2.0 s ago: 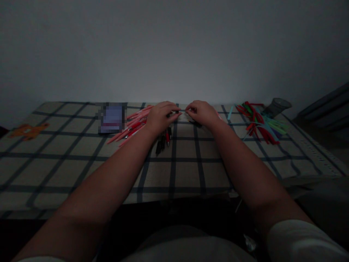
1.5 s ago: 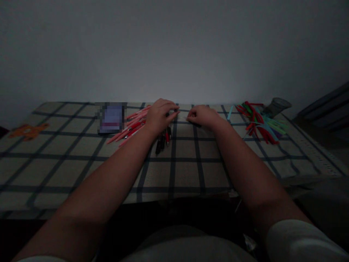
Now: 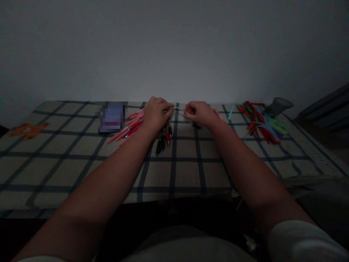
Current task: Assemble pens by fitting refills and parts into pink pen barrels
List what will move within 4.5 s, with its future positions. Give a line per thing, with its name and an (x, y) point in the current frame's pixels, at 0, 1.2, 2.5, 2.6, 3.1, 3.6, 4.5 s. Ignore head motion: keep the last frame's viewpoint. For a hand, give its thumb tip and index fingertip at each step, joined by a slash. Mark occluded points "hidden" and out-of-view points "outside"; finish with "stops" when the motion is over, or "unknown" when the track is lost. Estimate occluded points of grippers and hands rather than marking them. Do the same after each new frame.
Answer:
left hand: (172, 109)/(174, 107) (176, 115)/(179, 113) (176, 114)/(178, 111) (177, 114)/(178, 111) (175, 113)/(176, 110) (174, 113)/(176, 110) (172, 111)/(174, 109)

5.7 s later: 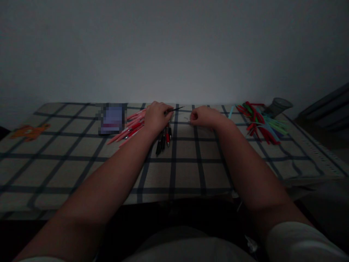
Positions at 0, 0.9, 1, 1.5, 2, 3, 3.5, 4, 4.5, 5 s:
pen barrel with refill: (172, 110) (169, 108) (169, 108) (173, 111) (174, 111) (176, 113) stops
black pen grip: hidden (194, 109) (194, 109) (193, 110) (191, 111) (188, 114) stops
left hand: (172, 112)/(174, 110) (168, 110)/(172, 106) (167, 111)/(171, 107) (169, 112)/(173, 110) (170, 113)/(175, 110) (173, 116)/(178, 113) (176, 117)/(180, 112) (178, 118)/(180, 114) stops
right hand: (191, 123)/(193, 123) (190, 111)/(189, 111) (189, 112)/(188, 111) (187, 113)/(186, 112) (186, 114)/(186, 113) (183, 117)/(182, 115) (181, 117)/(180, 116) (182, 117)/(181, 116) (180, 117)/(181, 115) (178, 118)/(180, 114)

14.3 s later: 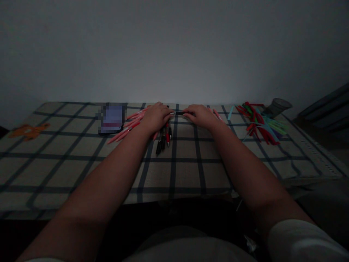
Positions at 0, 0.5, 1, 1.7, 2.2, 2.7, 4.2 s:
right hand: (185, 115)/(181, 115) (183, 115)/(179, 113) (187, 119)/(187, 120) (186, 114)/(184, 115) stops

